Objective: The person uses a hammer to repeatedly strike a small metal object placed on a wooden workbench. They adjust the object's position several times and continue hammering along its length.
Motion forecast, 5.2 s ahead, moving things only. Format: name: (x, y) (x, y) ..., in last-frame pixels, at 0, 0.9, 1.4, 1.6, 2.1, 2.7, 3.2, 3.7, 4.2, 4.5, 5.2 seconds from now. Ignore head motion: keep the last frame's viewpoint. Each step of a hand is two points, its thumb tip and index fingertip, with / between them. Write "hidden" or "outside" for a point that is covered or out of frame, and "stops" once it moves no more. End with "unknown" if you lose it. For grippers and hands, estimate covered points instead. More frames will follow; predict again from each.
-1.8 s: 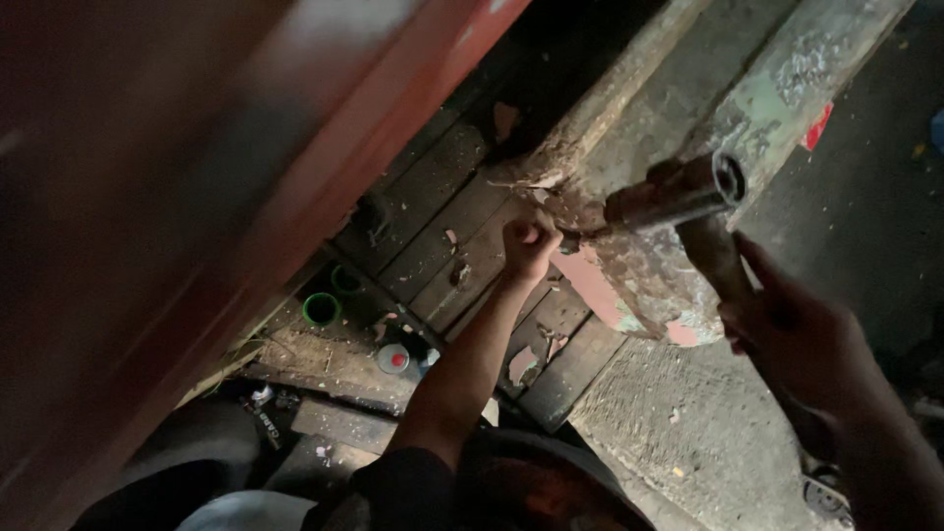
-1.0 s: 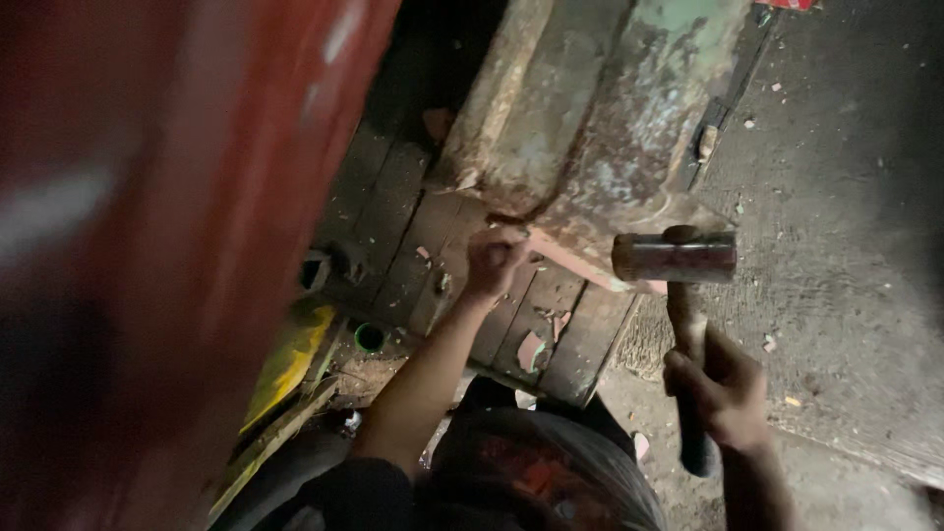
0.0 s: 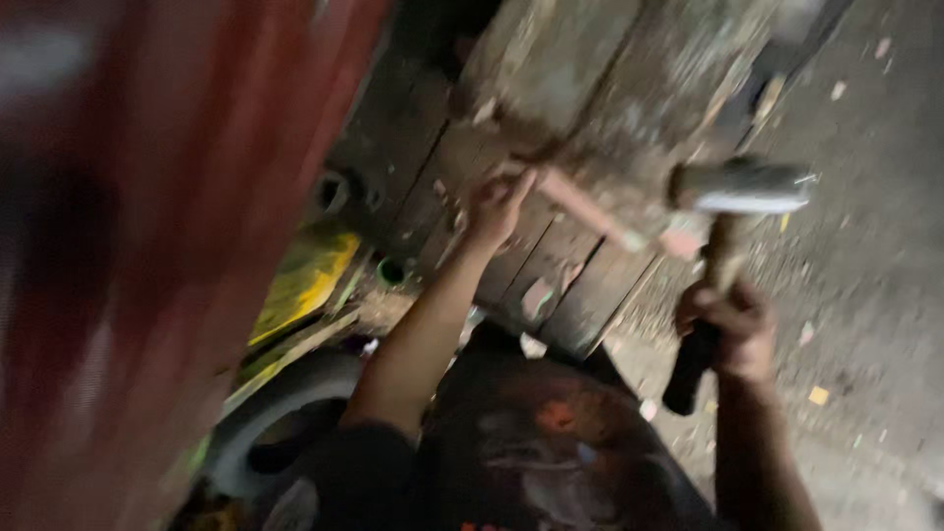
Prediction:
hammer with cylindrical metal head: (724, 248) (705, 354) (620, 306) (619, 316) (608, 303) (579, 271) (624, 298) (604, 307) (607, 319) (592, 332) (610, 338)
screwdriver with dark red handle: (500, 190) (507, 164) (523, 177) (508, 165) (517, 181) (507, 200) (500, 177) (521, 213) (517, 236) (522, 242) (483, 224)
left hand: (531, 169)/(520, 196) (543, 160)/(519, 174) (555, 186)/(538, 179) (541, 174)/(534, 168) (548, 188)/(527, 197) (537, 198)/(539, 178) (532, 181)/(514, 188) (544, 218)/(526, 224) (545, 245)/(519, 244) (546, 265)/(537, 248) (507, 227)/(489, 228)
right hand: (702, 295)/(699, 274) (654, 392)/(674, 342) (591, 346)/(601, 330) (591, 353)/(599, 348) (582, 333)/(589, 326) (574, 298)/(598, 269) (603, 334)/(613, 316) (588, 345)/(611, 314) (591, 357)/(608, 328) (579, 368)/(606, 333) (593, 373)/(620, 342)

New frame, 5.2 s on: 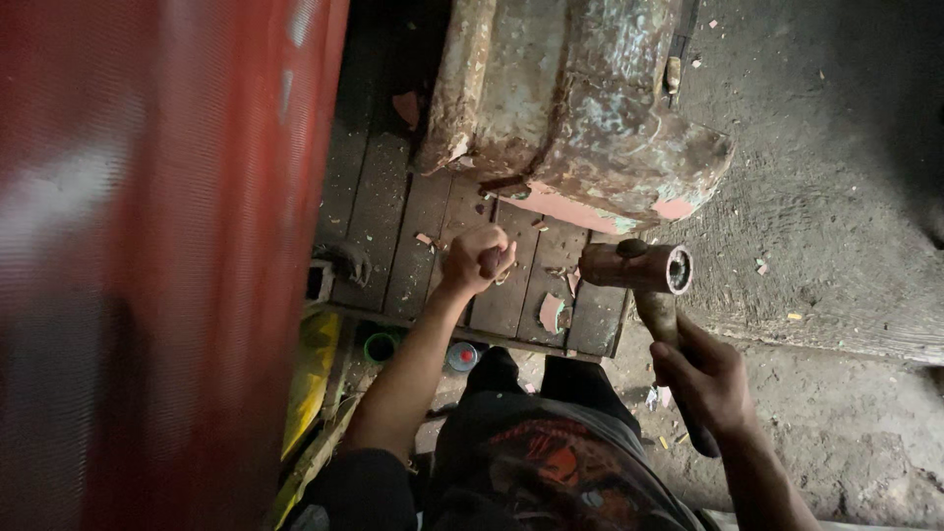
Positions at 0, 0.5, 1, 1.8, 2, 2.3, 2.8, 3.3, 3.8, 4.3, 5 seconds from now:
hammer with cylindrical metal head: (656, 311) (615, 292) (568, 308) (574, 300) (596, 307) (576, 280) (666, 282) (661, 294) (662, 295) (693, 303) (691, 302)
screwdriver with dark red handle: (490, 254) (499, 247) (505, 236) (515, 240) (514, 234) (517, 225) (520, 254) (523, 257) (514, 247) (514, 250) (499, 215)
left hand: (514, 248)/(498, 255) (526, 243)/(502, 246) (540, 234)/(533, 234) (541, 237)/(528, 245) (539, 235)/(527, 237) (539, 220)/(524, 228) (540, 252)/(520, 261) (548, 253)/(524, 262) (540, 239)/(521, 249) (547, 240)/(532, 246) (540, 202)/(526, 215)
right hand: (659, 349)/(665, 312) (618, 328)/(625, 290) (583, 332)/(588, 293) (585, 333)/(589, 292) (606, 343)/(618, 300) (597, 321)/(601, 293) (666, 320)/(663, 295) (661, 334)/(665, 302) (662, 332)/(665, 298) (689, 344)/(702, 302) (690, 344)/(699, 305)

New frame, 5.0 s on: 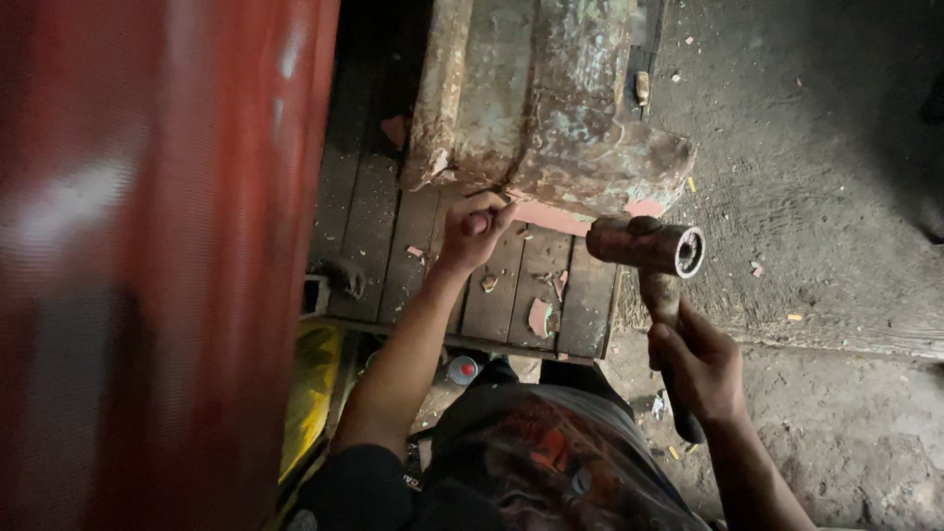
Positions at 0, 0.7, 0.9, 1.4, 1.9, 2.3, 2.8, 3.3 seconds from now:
hammer with cylindrical metal head: (659, 292) (677, 296) (677, 345) (673, 389) (698, 338) (694, 328) (703, 345) (724, 333)
screwdriver with dark red handle: (478, 221) (550, 248) (561, 253) (571, 256) (566, 257) (575, 252) (555, 249) (571, 252)
left hand: (515, 207)/(504, 220) (582, 240)/(558, 244) (590, 259)/(571, 257) (594, 269)/(587, 260) (606, 265)/(592, 263) (616, 260)/(586, 260) (605, 246)/(579, 244) (609, 265)/(585, 265)
right hand: (660, 331)/(668, 295) (675, 334)/(682, 299) (673, 367)/(675, 354) (662, 399)/(671, 381) (691, 371)/(697, 342) (691, 362)/(701, 330) (687, 364)/(687, 358) (717, 362)/(716, 336)

